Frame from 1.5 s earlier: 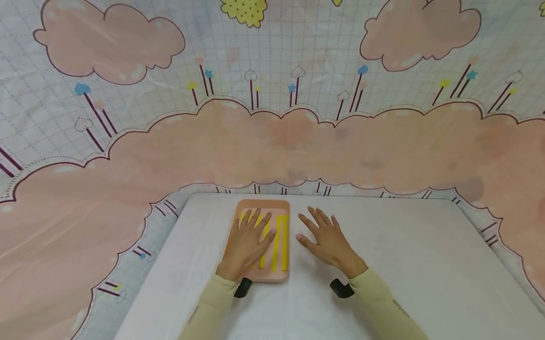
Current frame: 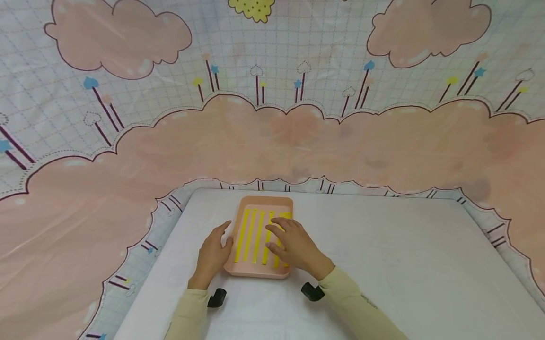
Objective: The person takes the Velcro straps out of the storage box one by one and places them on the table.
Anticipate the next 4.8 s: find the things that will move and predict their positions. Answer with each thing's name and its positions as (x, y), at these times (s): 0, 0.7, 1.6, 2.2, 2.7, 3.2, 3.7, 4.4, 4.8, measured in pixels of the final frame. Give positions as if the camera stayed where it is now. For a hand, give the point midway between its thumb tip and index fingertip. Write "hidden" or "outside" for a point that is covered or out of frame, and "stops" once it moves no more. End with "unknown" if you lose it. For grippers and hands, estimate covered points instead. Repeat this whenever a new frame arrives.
left hand: (226, 229) (226, 237) stops
right hand: (261, 235) (246, 237) (237, 229) (234, 234) (233, 236) stops

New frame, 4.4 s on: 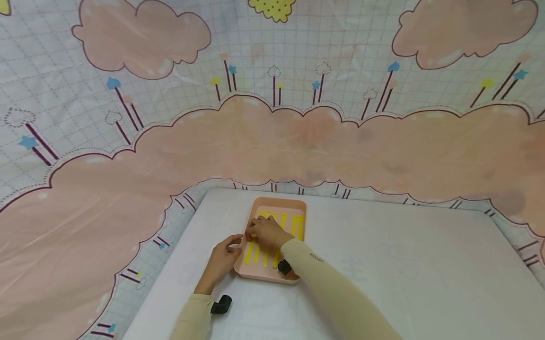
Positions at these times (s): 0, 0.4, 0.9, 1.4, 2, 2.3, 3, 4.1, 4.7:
yellow Velcro strap: (252, 238) (253, 238) (255, 236) (254, 238) (254, 238) (254, 238) (256, 236) (265, 232) (273, 232)
right hand: (245, 241) (245, 241) (246, 240) (247, 238) (241, 239) (242, 239) (242, 238) (252, 229) (261, 220)

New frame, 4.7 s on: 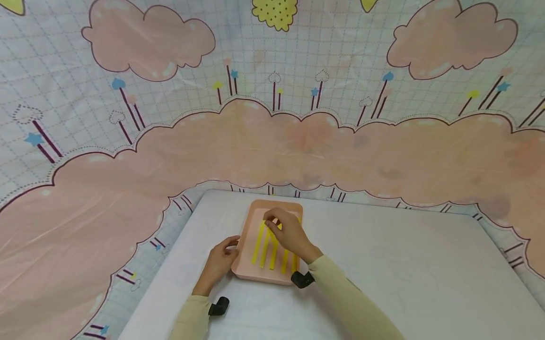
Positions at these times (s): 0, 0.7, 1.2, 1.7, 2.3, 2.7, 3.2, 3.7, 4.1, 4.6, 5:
yellow Velcro strap: (272, 232) (280, 227) (295, 225) (311, 225) (321, 228) (320, 238) (316, 241) stops
right hand: (259, 221) (275, 217) (290, 215) (304, 215) (315, 218) (314, 227) (311, 232) stops

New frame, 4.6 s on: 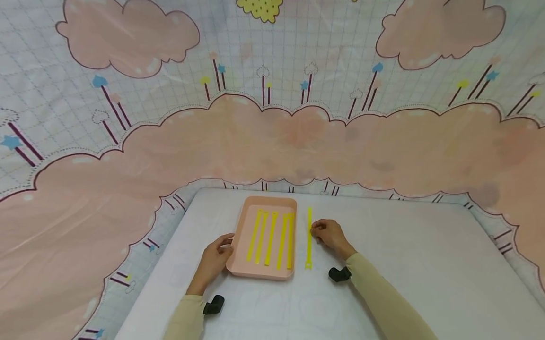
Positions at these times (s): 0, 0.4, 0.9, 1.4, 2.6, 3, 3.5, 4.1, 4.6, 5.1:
right hand: (306, 230) (306, 228) (304, 223) (298, 219) (267, 224) (254, 226) (243, 232) (238, 235) (241, 232) (242, 234)

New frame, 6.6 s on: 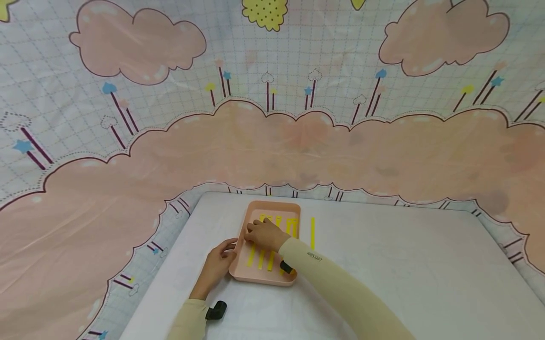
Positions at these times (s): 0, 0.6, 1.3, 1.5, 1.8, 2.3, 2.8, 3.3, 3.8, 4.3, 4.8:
yellow Velcro strap: (255, 240) (255, 238) (257, 234) (259, 234) (261, 234) (264, 235) (270, 233) (281, 225) (290, 223) (302, 228) (317, 238)
right hand: (244, 241) (244, 239) (248, 236) (251, 236) (253, 235) (257, 236) (264, 231) (273, 221) (283, 217) (296, 220) (311, 232)

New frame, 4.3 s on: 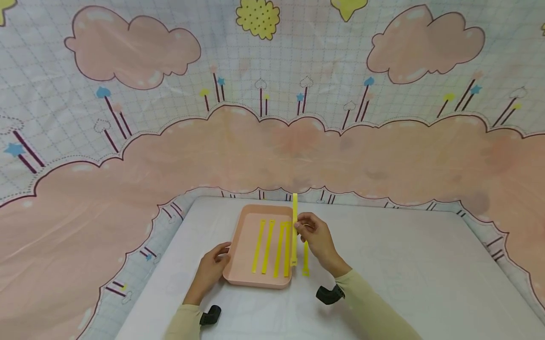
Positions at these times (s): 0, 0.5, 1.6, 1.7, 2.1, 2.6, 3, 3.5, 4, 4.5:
yellow Velcro strap: (295, 230) (310, 240) (321, 246) (320, 246) stops
right hand: (289, 222) (304, 234) (316, 236) stops

